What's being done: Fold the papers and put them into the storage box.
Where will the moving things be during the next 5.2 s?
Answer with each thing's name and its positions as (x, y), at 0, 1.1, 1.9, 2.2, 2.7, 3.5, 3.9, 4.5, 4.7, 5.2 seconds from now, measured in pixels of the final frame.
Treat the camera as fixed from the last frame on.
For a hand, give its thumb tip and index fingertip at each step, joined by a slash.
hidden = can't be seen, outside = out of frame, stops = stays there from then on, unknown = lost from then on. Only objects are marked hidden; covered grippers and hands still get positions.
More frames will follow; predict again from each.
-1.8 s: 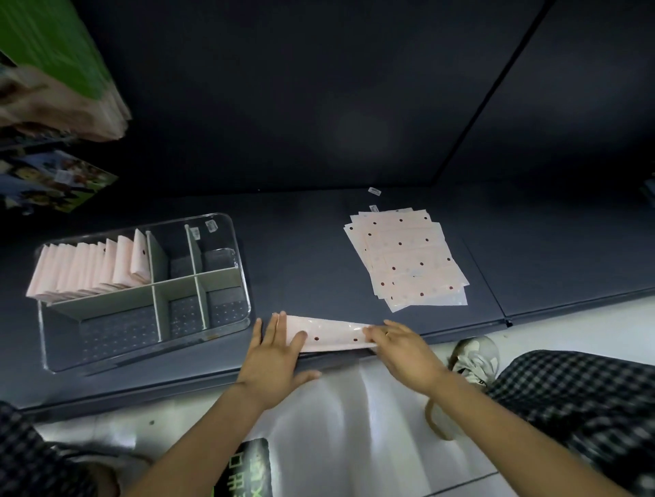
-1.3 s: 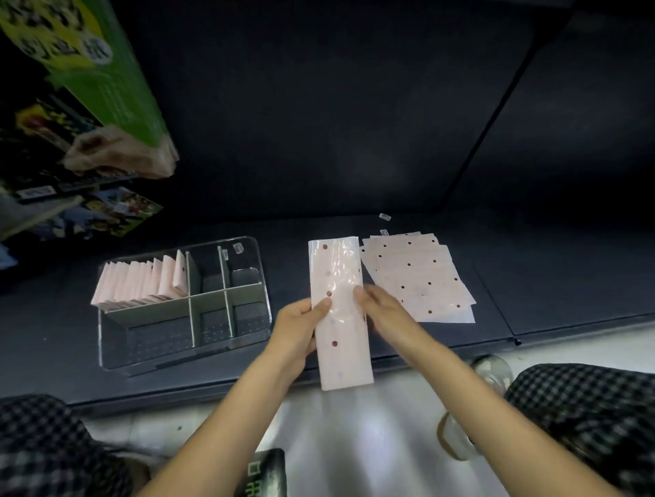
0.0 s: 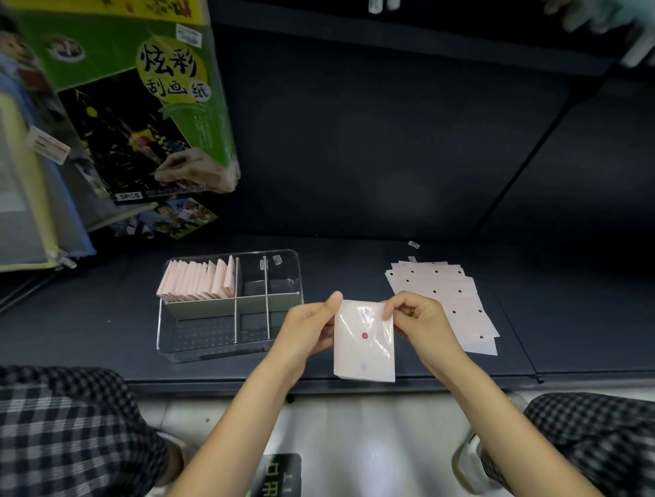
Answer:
pink dotted paper bag: (364, 340) (317, 300) (247, 272) (233, 264) (225, 273) (245, 280) stops
pink dotted paper bag: (450, 302) (450, 302) (450, 302) (450, 302) (450, 302) (440, 307) (417, 313) (381, 333) (383, 346) (394, 334)
stack of pink dotted paper bags: (446, 305) (446, 305) (446, 305) (446, 305) (446, 305) (434, 303) (415, 306) (394, 318) stops
left hand: (339, 294)/(351, 319) (295, 293)/(296, 293) (212, 286)/(218, 283) (222, 291)/(229, 288) (216, 281)/(217, 282) (322, 319)/(309, 315) (324, 340)/(315, 320) (360, 366)/(358, 343) (374, 393)/(370, 354) (370, 330)/(371, 317)
right hand: (388, 316)/(383, 319) (321, 289)/(316, 291) (252, 269)/(249, 267) (230, 267)/(237, 261) (223, 261)/(233, 283) (437, 301)/(456, 293) (418, 318)/(436, 298) (410, 384)/(403, 356) (418, 388)/(414, 377) (407, 321)/(407, 327)

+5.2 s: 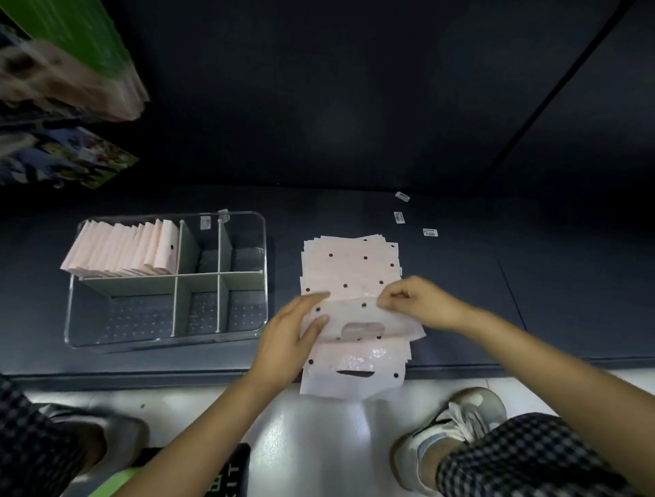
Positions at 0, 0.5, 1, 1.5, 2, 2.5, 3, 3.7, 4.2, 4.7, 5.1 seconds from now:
pink dotted paper bag: (360, 316) (348, 299) (350, 310) (350, 312) (343, 328) (344, 315) (335, 317) (322, 327) (308, 348) (299, 351) (281, 320)
left hand: (324, 316)/(329, 297) (341, 368)/(332, 336) (338, 370)/(328, 329) (328, 360)/(323, 325) (310, 337)/(312, 322) (352, 369)/(336, 330) (351, 377)/(340, 325) (305, 319)/(309, 322) (298, 326)/(300, 309) (298, 333)/(299, 324) (272, 325)/(273, 319)
right hand: (377, 302)/(376, 310) (360, 269)/(358, 276) (369, 357)/(368, 312) (385, 346)/(380, 335) (376, 319)/(374, 324) (362, 296)/(357, 300) (335, 315)/(337, 303) (336, 304)/(344, 287) (327, 330)/(321, 312) (328, 315)/(324, 316) (308, 323)/(294, 329)

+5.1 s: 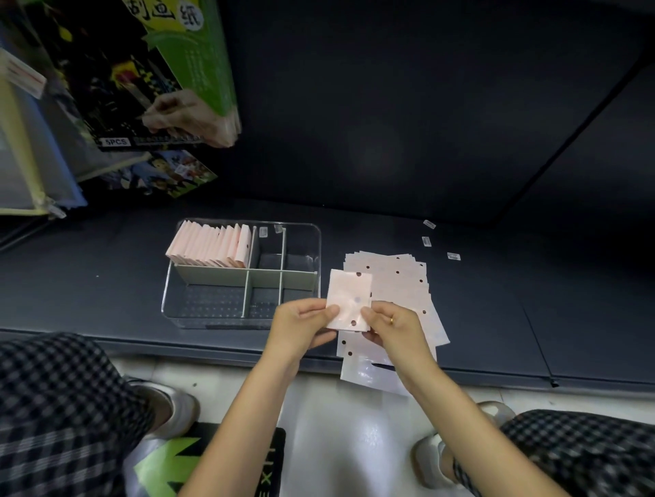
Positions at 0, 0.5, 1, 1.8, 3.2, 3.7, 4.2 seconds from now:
pink dotted paper bag: (349, 300) (275, 292) (253, 293) stops
left hand: (337, 307)/(336, 304) (266, 299)/(255, 291) (254, 303)/(247, 296) (251, 305)/(246, 309) (379, 367)/(372, 325) (369, 361)/(361, 317) (365, 356)/(353, 317)
right hand: (363, 310)/(353, 313) (295, 300)/(291, 296) (255, 283)/(251, 290) (360, 336)/(358, 325) (413, 294)/(412, 291) (411, 366)/(412, 338) (405, 334)/(404, 329)

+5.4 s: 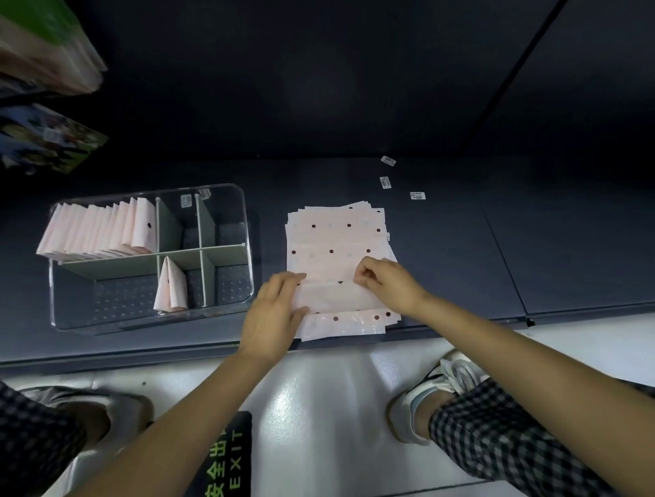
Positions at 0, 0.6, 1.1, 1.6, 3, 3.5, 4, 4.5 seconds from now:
pink dotted paper bag: (336, 295) (333, 293) (327, 277) (292, 312) (261, 351) (265, 311) (210, 284) (191, 273)
left hand: (304, 308)/(302, 276) (341, 349)/(326, 298) (308, 298)/(304, 288) (290, 322)/(302, 326) (235, 306)/(241, 314) (233, 317)/(233, 317) (197, 305)/(203, 294) (173, 297)/(154, 278)
right hand: (358, 277)/(358, 283) (333, 292)/(335, 278) (325, 273)/(326, 275) (286, 303)/(292, 285) (276, 301)/(250, 303) (265, 286)/(258, 282) (194, 295)/(201, 298) (190, 263)/(197, 275)

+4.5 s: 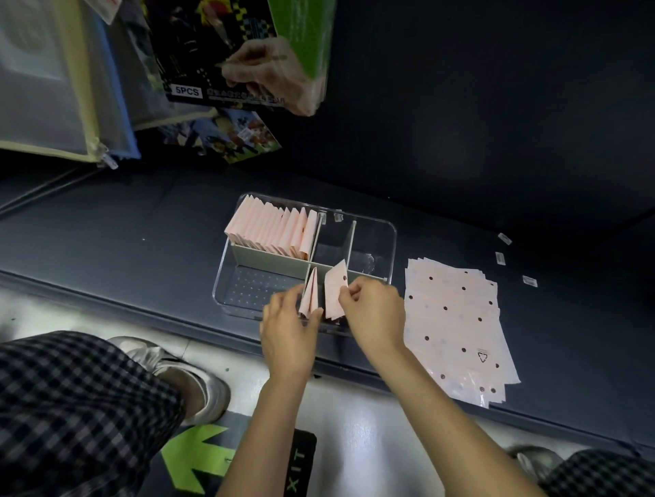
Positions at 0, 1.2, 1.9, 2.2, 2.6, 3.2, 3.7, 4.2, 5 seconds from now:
pink dotted paper bag: (336, 290) (323, 295) stops
pink dotted paper bag: (455, 332) (448, 341) (460, 339) (443, 336) (451, 343) (451, 342) (451, 348) (442, 352) (434, 350)
left hand: (318, 307)/(303, 284) (328, 316)/(320, 304) (452, 351)/(449, 333) (432, 399)/(431, 358) (438, 400)/(440, 349) (441, 398)/(447, 359) (437, 382)/(439, 344) (418, 347)/(415, 346) (421, 333)/(415, 312)
right hand: (347, 283)/(346, 295) (458, 433)/(460, 404) (480, 314)/(475, 317) (472, 314)/(463, 319) (435, 394)/(436, 364) (464, 379)/(465, 378) (472, 373)/(472, 378) (478, 362)/(473, 368) (453, 336)/(454, 342)

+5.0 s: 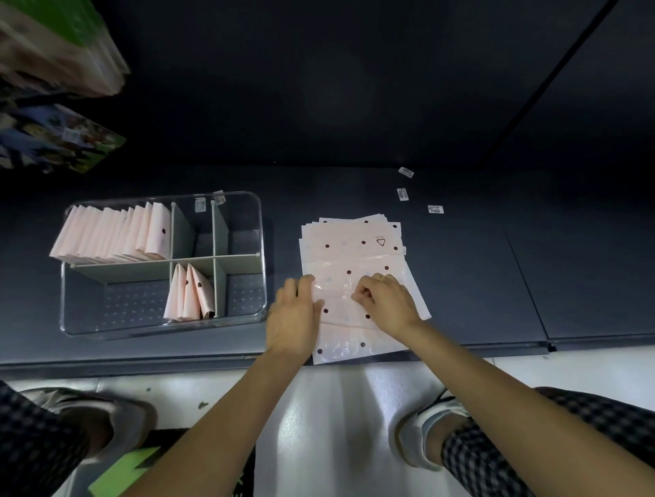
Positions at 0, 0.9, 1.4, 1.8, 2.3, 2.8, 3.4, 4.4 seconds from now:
pink dotted paper bag: (343, 308) (344, 308) (325, 313) (316, 362) (308, 417) (297, 412) (304, 345) (210, 283)
left hand: (317, 297)/(310, 277) (358, 364)/(357, 317) (315, 325)/(324, 325) (288, 372)/(303, 375) (255, 374)/(270, 405) (284, 368)/(290, 395) (264, 357)/(270, 365) (174, 295)/(178, 295)
right hand: (355, 290)/(360, 294) (346, 299)/(346, 293) (330, 308)/(331, 303) (326, 371)/(321, 360) (336, 383)/(321, 421) (312, 366)/(287, 374) (330, 332)/(331, 324) (215, 277)/(219, 293)

